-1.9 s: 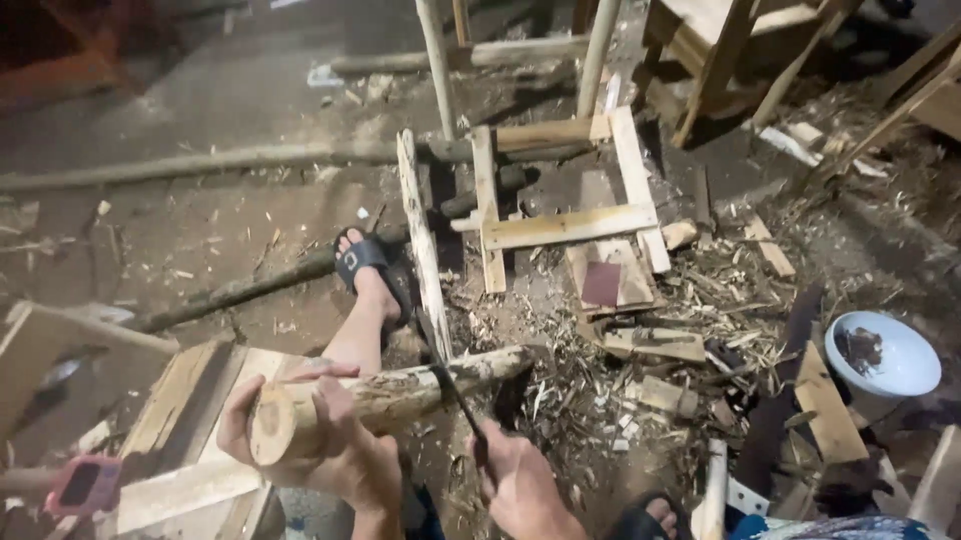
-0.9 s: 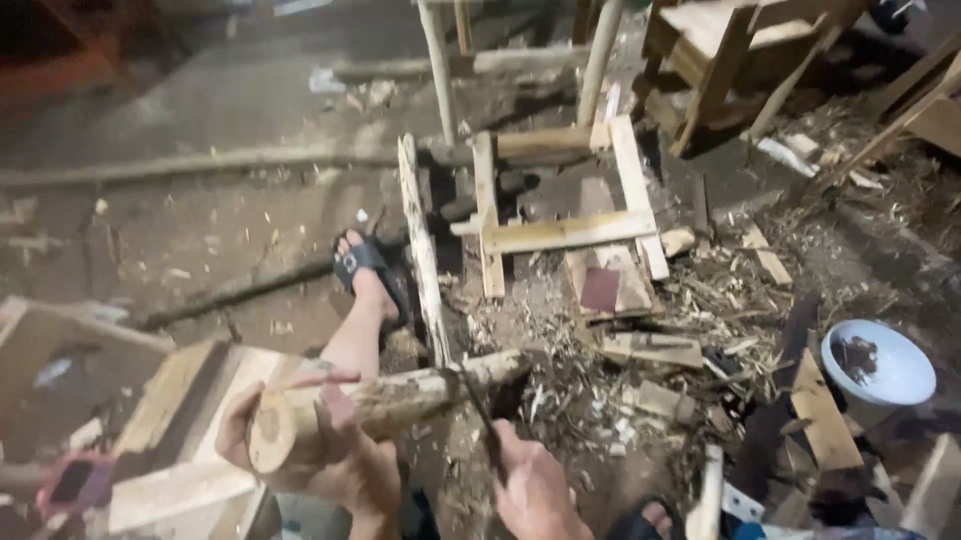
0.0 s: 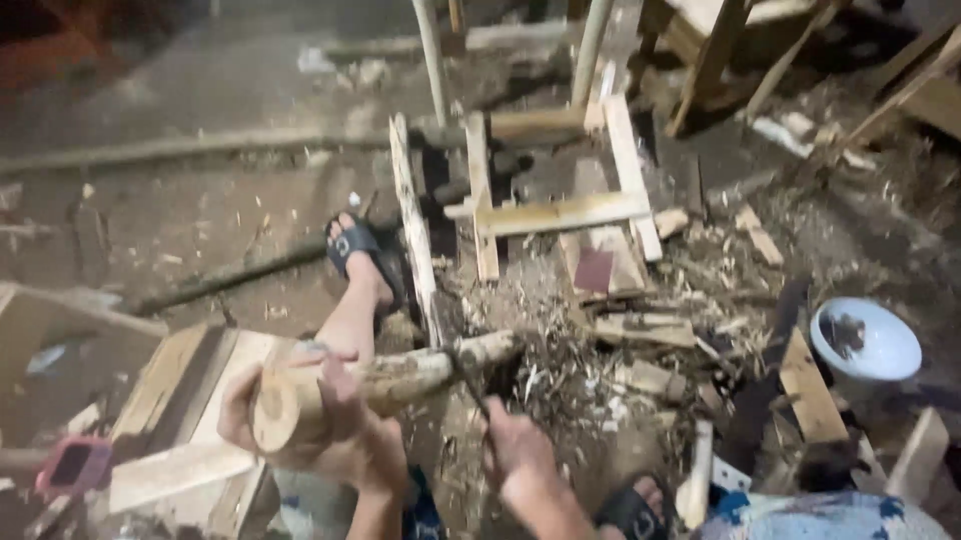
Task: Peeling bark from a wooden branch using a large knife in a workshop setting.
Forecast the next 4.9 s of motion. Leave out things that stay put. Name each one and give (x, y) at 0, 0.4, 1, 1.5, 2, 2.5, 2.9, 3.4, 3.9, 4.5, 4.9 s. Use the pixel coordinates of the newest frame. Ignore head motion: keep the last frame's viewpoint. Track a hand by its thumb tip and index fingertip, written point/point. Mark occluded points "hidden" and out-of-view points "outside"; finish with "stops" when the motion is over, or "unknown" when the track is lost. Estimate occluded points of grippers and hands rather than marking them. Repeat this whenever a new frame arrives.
short thick wooden branch: (390, 382) (385, 392) (395, 385) (386, 374) (375, 324) (364, 332) (368, 358) (365, 358) (368, 356) (367, 362) (363, 366)
large dark knife: (468, 382) (482, 375) (479, 377) (488, 369) (541, 357) (483, 345) (458, 349) (472, 348) stops
left hand: (324, 370)/(251, 372) (318, 379)/(232, 394) (358, 380)/(278, 350) (331, 364)/(260, 340) (416, 306)/(364, 289) (374, 320)/(304, 312) (332, 351)/(336, 338) (332, 354)/(325, 348) (331, 351)/(315, 343) (334, 363)/(312, 351) (328, 363)/(338, 349)
right hand: (493, 407)/(479, 447) (499, 415)/(498, 422) (496, 422)/(498, 428) (512, 398)/(497, 424) (541, 387)/(543, 400) (499, 379)/(494, 390) (471, 377)/(476, 384) (487, 374)/(486, 400) (482, 369)/(474, 401) (486, 375)/(478, 401) (482, 363)/(476, 397)

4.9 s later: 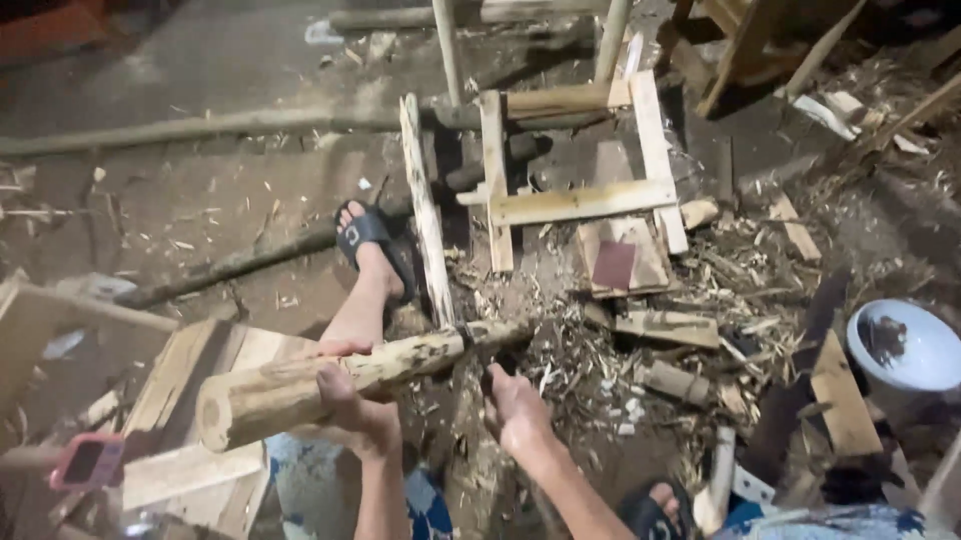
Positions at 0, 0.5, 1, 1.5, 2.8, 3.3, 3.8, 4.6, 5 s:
large dark knife: (476, 353) (461, 357) (456, 352) (485, 362) (484, 357) (493, 348) (483, 346) (485, 347) (509, 346)
left hand: (326, 372)/(337, 356) (328, 372)/(358, 350) (338, 386)/(345, 341) (341, 397)/(335, 351) (346, 381)/(325, 359) (347, 367)/(342, 345) (348, 359)/(323, 346) (340, 360)/(361, 346) (347, 360)/(312, 348)
right hand: (491, 365)/(483, 401) (482, 409)/(479, 391) (483, 422)/(478, 397) (509, 409)/(496, 408) (499, 374)/(491, 416) (515, 364)/(501, 384) (501, 368)/(487, 395) (502, 365)/(487, 396) (522, 386)/(521, 400)

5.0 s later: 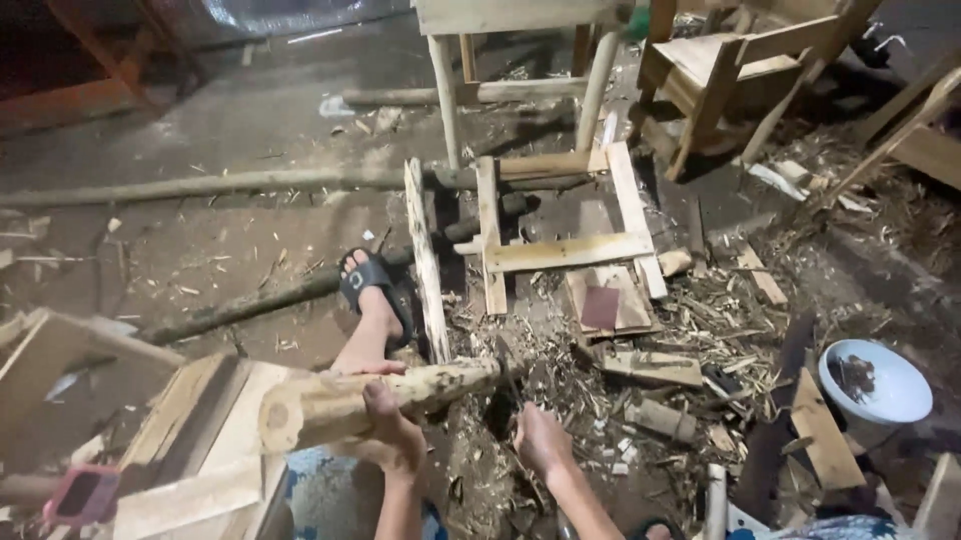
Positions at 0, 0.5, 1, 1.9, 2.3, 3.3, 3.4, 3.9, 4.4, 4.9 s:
short thick wooden branch: (390, 395) (370, 446) (403, 470) (460, 487) (447, 459) (458, 458) (440, 442) (453, 447) (449, 443) (442, 441)
large dark knife: (512, 384) (522, 397) (492, 414) (448, 458) (430, 475) (472, 461) (424, 463) (448, 451) (465, 434) (449, 442)
left hand: (374, 383)/(343, 371) (192, 464)/(107, 477) (196, 471)/(234, 480) (362, 504)/(379, 512) (357, 503)/(376, 501) (380, 519)/(393, 514) (368, 489)/(381, 489) (383, 508)/(401, 498) (375, 503)/(394, 498) (366, 494)/(378, 489)
right hand: (524, 424)/(523, 438) (526, 431)/(516, 436) (498, 466)/(483, 449) (467, 533)/(463, 527) outside/(454, 500) (499, 483)/(484, 530) outside/(459, 524) (485, 534)/(464, 529) (490, 509)/(472, 477) outside/(469, 512)

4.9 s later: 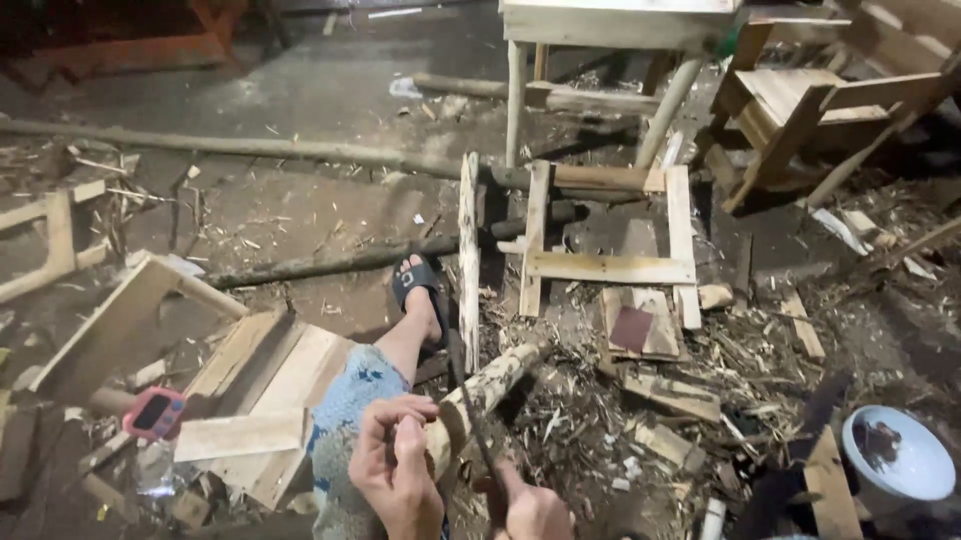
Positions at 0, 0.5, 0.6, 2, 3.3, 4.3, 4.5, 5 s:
short thick wooden branch: (478, 397) (487, 399) (484, 402) (490, 416) (490, 405) (496, 413) (493, 402) (503, 402)
large dark knife: (471, 413) (493, 417) (474, 421) (489, 432) (495, 427) (500, 440) (497, 429) (502, 432)
left hand: (413, 427)/(423, 425) (426, 431)/(437, 429) (427, 436)/(437, 436) (443, 450)/(446, 444) (449, 443)/(447, 445) (448, 446)/(452, 448) (444, 439)/(447, 448) (452, 444)/(457, 451)
right hand: (499, 503)/(482, 475) (511, 482)/(491, 468) (503, 483)/(492, 470) (501, 447)/(490, 480) (497, 482)/(488, 478) (525, 499)/(501, 474) (526, 516)/(493, 485) (501, 465)/(494, 480)

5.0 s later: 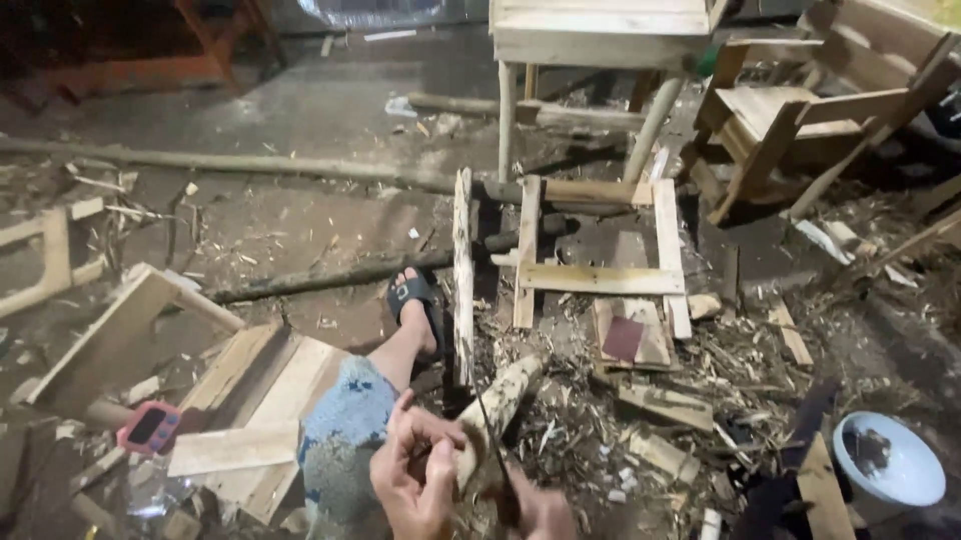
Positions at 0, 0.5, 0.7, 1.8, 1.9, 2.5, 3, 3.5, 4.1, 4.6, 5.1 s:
short thick wooden branch: (493, 409) (490, 413) (484, 420) (444, 377) (453, 389) (450, 415) (459, 402) (461, 398) (460, 408) stops
large dark knife: (494, 442) (504, 423) (511, 429) (572, 418) (559, 415) (444, 436) (457, 424) (450, 446) (439, 447) (446, 445) (453, 458)
left hand: (444, 451)/(449, 458) (440, 454)/(451, 450) (424, 443)/(437, 441) (359, 346)/(337, 303) (384, 369)/(370, 330) (373, 438)/(379, 426) (392, 433)/(400, 416) (396, 435)/(403, 420) (389, 438)/(399, 429) (386, 442)/(402, 436) (398, 448)/(405, 433)
right hand: (493, 475)/(487, 491) (513, 477)/(501, 472) (514, 469)/(510, 475) (568, 471)/(564, 473) (558, 472)/(545, 451) (495, 482)/(438, 452) (481, 505)/(456, 489) (479, 508)/(457, 495) (476, 533)/(446, 497) (488, 518)/(462, 472) (464, 512)/(457, 462)

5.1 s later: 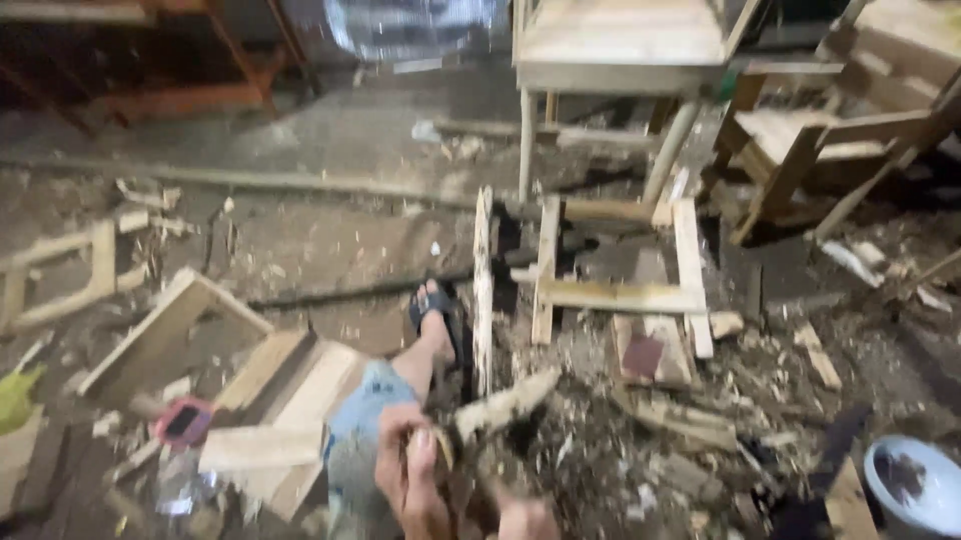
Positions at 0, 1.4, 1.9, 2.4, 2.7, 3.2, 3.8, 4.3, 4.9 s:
short thick wooden branch: (490, 413) (478, 408) (475, 417) (472, 417) (471, 416) (475, 415) (479, 418) (469, 423) (469, 414)
large dark knife: (473, 465) (481, 412) (486, 412) (480, 416) (480, 415) (482, 412) (470, 432) (481, 416) (494, 419)
left hand: (427, 445)/(433, 431) (401, 418)/(420, 407) (394, 421)/(405, 411) (393, 422)/(402, 411) (392, 426)/(400, 410) (393, 414)/(396, 405) (394, 410)/(413, 407) stops
right hand: (482, 519)/(477, 469) (490, 471)/(492, 458) (499, 453)/(493, 474) (499, 463)/(487, 469) (496, 474)/(489, 478) (493, 470)/(489, 475) (486, 471)/(479, 489) (493, 481)/(493, 468) (504, 472)/(503, 469)

